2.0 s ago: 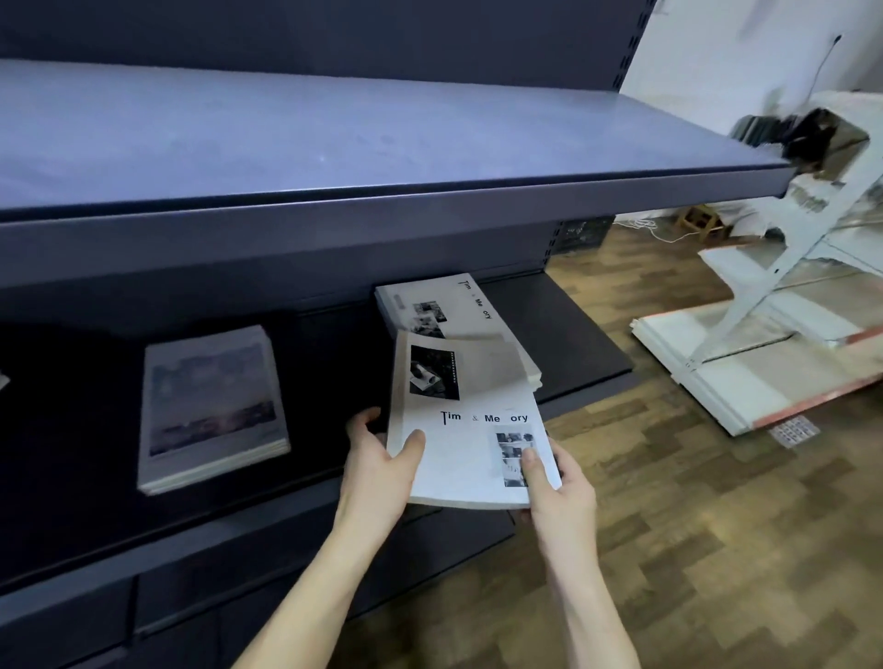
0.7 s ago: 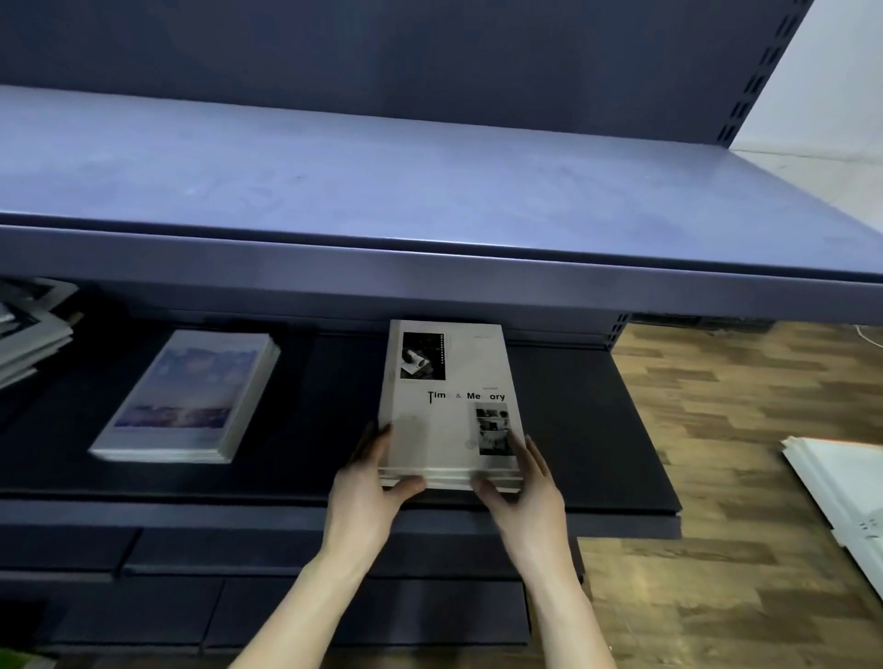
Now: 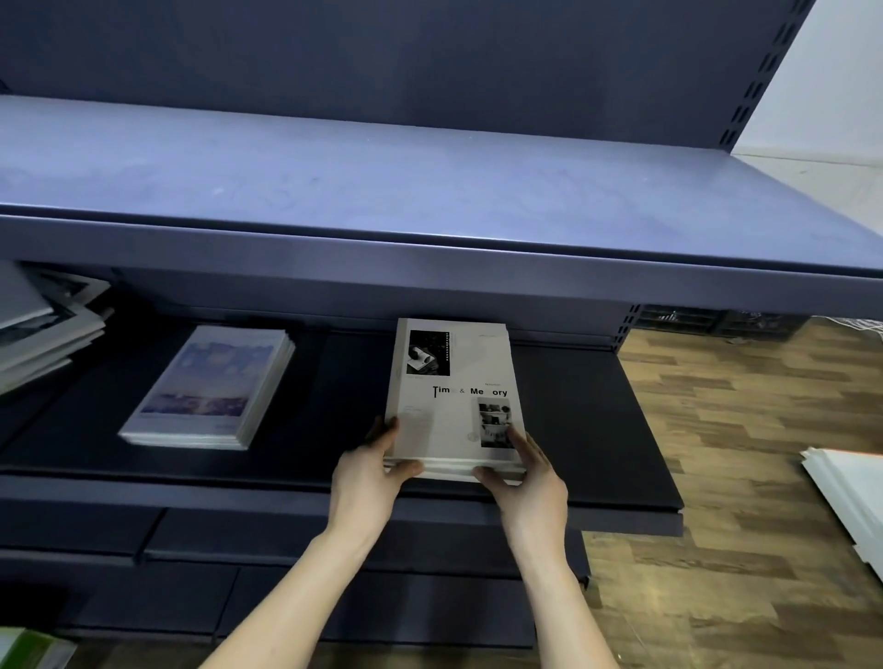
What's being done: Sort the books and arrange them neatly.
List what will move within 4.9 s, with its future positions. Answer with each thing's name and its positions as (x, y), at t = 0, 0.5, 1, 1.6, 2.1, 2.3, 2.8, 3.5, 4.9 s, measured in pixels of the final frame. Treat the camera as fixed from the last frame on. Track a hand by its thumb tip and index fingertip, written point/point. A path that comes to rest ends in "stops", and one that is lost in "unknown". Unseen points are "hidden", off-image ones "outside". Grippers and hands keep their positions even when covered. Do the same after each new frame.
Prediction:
white Time & Memory book with two small photos: (454, 392) (468, 373) stops
small notebook with yellow lanterns on a blue cover: (14, 295) (14, 295) (14, 295) (14, 295) (14, 295) (14, 295) (14, 295) (13, 306) outside
left hand: (421, 460)/(396, 413) (389, 461)/(372, 424) (214, 483)/(201, 447) outside outside outside outside outside outside
right hand: (478, 468)/(510, 423) (441, 456)/(463, 423) (275, 476)/(296, 433) outside/(24, 492) outside outside outside outside outside

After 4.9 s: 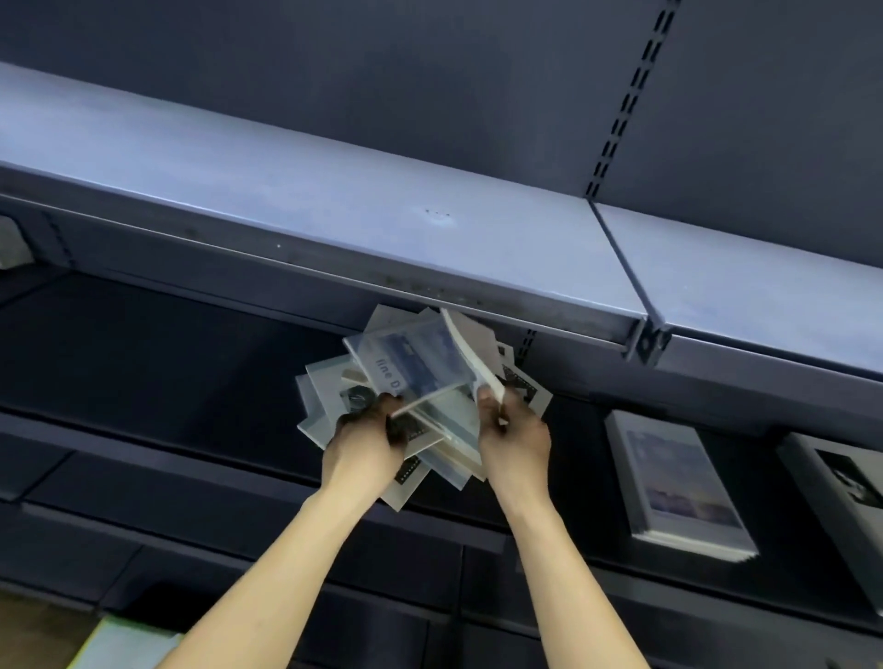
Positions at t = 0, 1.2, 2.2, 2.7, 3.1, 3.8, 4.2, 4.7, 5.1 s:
small notebook with yellow lanterns on a blue cover: (473, 356) (475, 416) (452, 414) (443, 424) (447, 431) (456, 413) (414, 397) (412, 408) (404, 411)
small blue One Day notebook: (414, 361) (389, 380) (389, 379) hidden hidden hidden hidden hidden hidden
left hand: (398, 419)/(404, 406) (379, 361)/(367, 327) (421, 418)/(391, 373) (402, 437)/(403, 406) (412, 444)/(419, 421) (413, 447)/(410, 388) (388, 432)/(374, 387) (372, 414)/(361, 395) (370, 416)/(355, 393)
right hand: (487, 386)/(479, 392) (528, 454)/(519, 445) (495, 450)/(490, 443) (488, 456)/(491, 450) (495, 452)/(493, 460) (499, 455)/(506, 441) (460, 441)/(465, 426) (450, 435)/(457, 421) (441, 437)/(457, 428)

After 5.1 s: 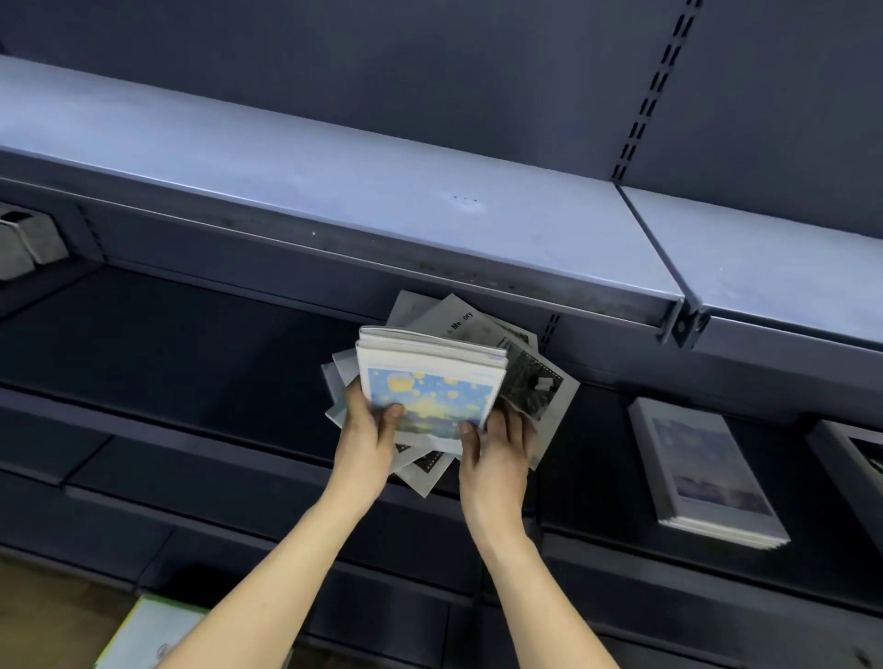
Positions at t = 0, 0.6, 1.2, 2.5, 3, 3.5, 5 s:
small notebook with yellow lanterns on a blue cover: (429, 397) (434, 407) (455, 425) (794, 587) (810, 576) (757, 510) (709, 457)
left hand: (397, 402)/(381, 380) (398, 395)/(402, 385) (415, 417)/(424, 397) (751, 574)/(743, 521) (765, 558)/(726, 512) (723, 509)/(697, 477) (692, 461)/(661, 422)
right hand: (466, 423)/(482, 415) (475, 409)/(472, 400) (508, 454)/(496, 434) outside/(862, 598) outside/(877, 591) (815, 545)/(805, 512) (750, 476)/(744, 463)

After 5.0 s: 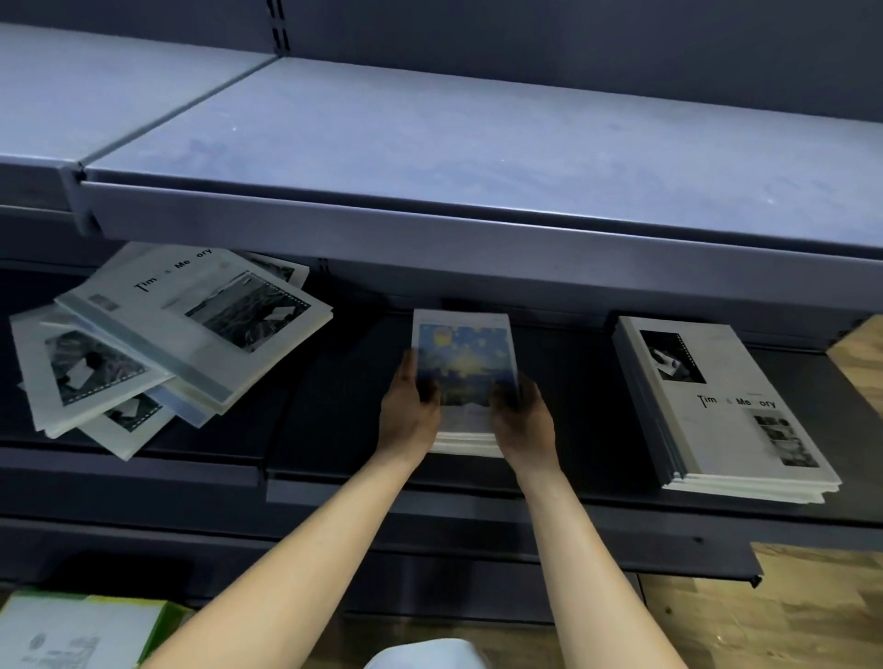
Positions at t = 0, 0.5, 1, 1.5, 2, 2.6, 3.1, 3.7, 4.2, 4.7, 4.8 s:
Time & Memory book with a large landscape photo: (200, 317) (200, 317) (200, 317) (200, 317) (200, 317) (186, 319) (207, 327) (213, 335) (198, 381) (227, 378) (237, 379)
left hand: (434, 379)/(412, 343) (407, 385)/(360, 348) (306, 425)/(279, 388) (180, 442)/(132, 400) (55, 445)/(40, 396) (95, 393)/(92, 347) (157, 373)/(124, 318) (81, 393)/(96, 331) (61, 415)/(56, 352) (29, 388)/(49, 352) (42, 386)/(69, 346)
right hand: (500, 386)/(508, 373) (460, 378)/(480, 341) (347, 415)/(373, 364) (204, 417)/(233, 373) (98, 437)/(170, 396) (142, 410)/(164, 376) (199, 351)/(254, 318) (168, 375)/(259, 352) (163, 429)/(192, 436) (209, 417)/(206, 417) (225, 419)/(213, 423)

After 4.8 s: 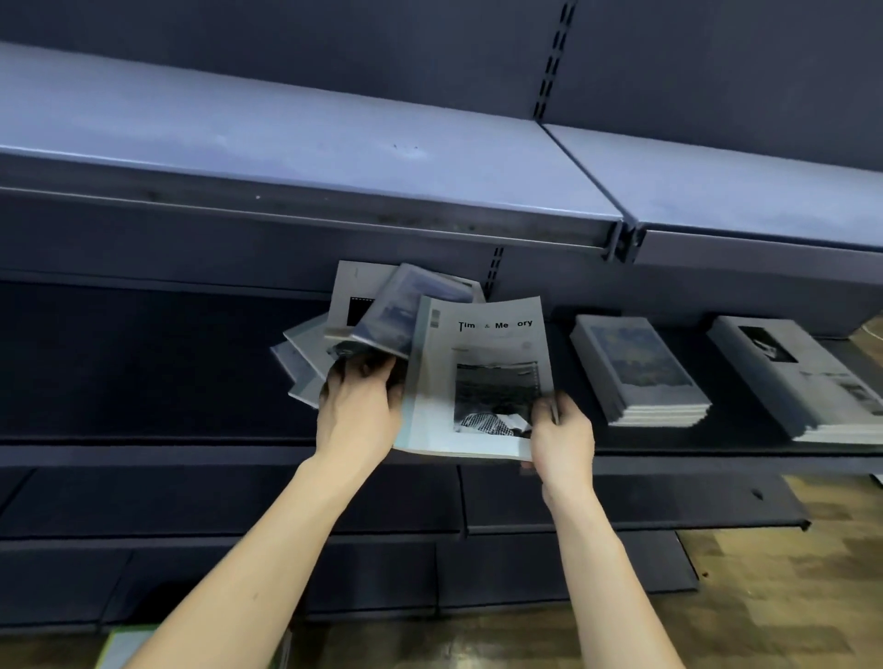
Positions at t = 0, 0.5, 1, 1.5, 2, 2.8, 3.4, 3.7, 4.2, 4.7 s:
Time & Memory book with a large landscape photo: (477, 377) (567, 387) (682, 416) (788, 453) (817, 445) (804, 399) (795, 393) (788, 379) (769, 374) (769, 371)
left hand: (392, 383)/(394, 351) (484, 399)/(493, 353) (615, 416)/(614, 371) (729, 446)/(730, 406) (764, 435)/(762, 396) (766, 385)/(758, 355) (791, 394)/(773, 363) (800, 407)/(778, 375) (804, 392)/(781, 363) (807, 387)/(785, 360)
right hand: (547, 399)/(529, 404) (653, 422)/(634, 414) (791, 463)/(768, 451) outside outside outside outside outside (882, 398)/(881, 380) (882, 393)/(871, 379)

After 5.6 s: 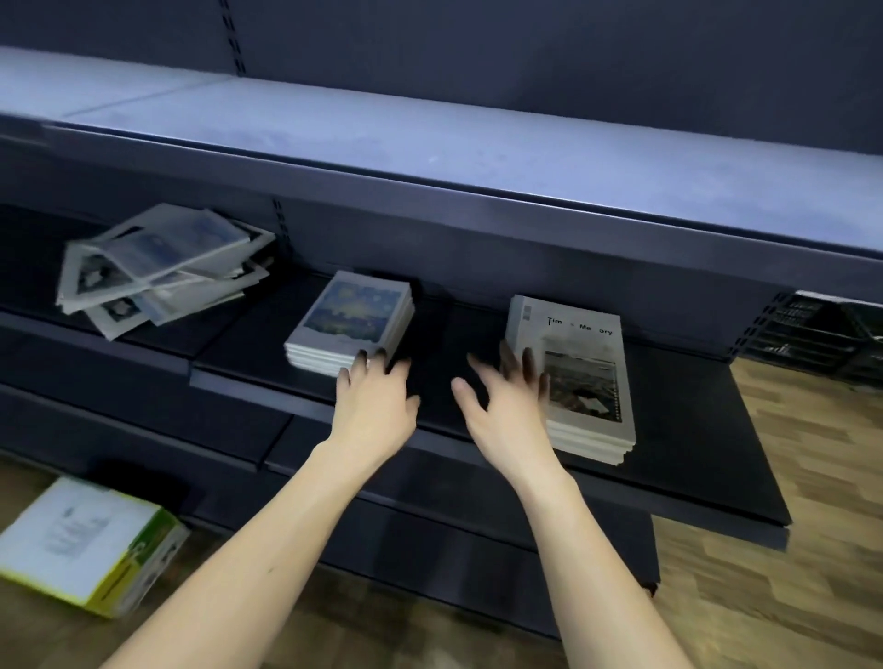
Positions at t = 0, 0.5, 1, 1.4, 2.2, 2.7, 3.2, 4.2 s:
small notebook with a blue-purple cloud cover: (171, 243) (171, 243) (171, 243) (171, 243) (171, 243) (188, 251) (197, 252) (177, 279)
left hand: (413, 393)/(404, 355) (261, 384)/(246, 338) (109, 371)/(100, 327) (54, 354)/(46, 312) (74, 293)/(73, 271) (83, 285)/(87, 254) (82, 265)/(83, 230) (78, 267)/(92, 248)
right hand: (459, 375)/(468, 346) (281, 372)/(297, 341) (122, 363)/(153, 330) (67, 348)/(106, 317) (96, 280)/(133, 255) (125, 285)/(157, 268) (136, 260)/(179, 254) (129, 289)/(156, 297)

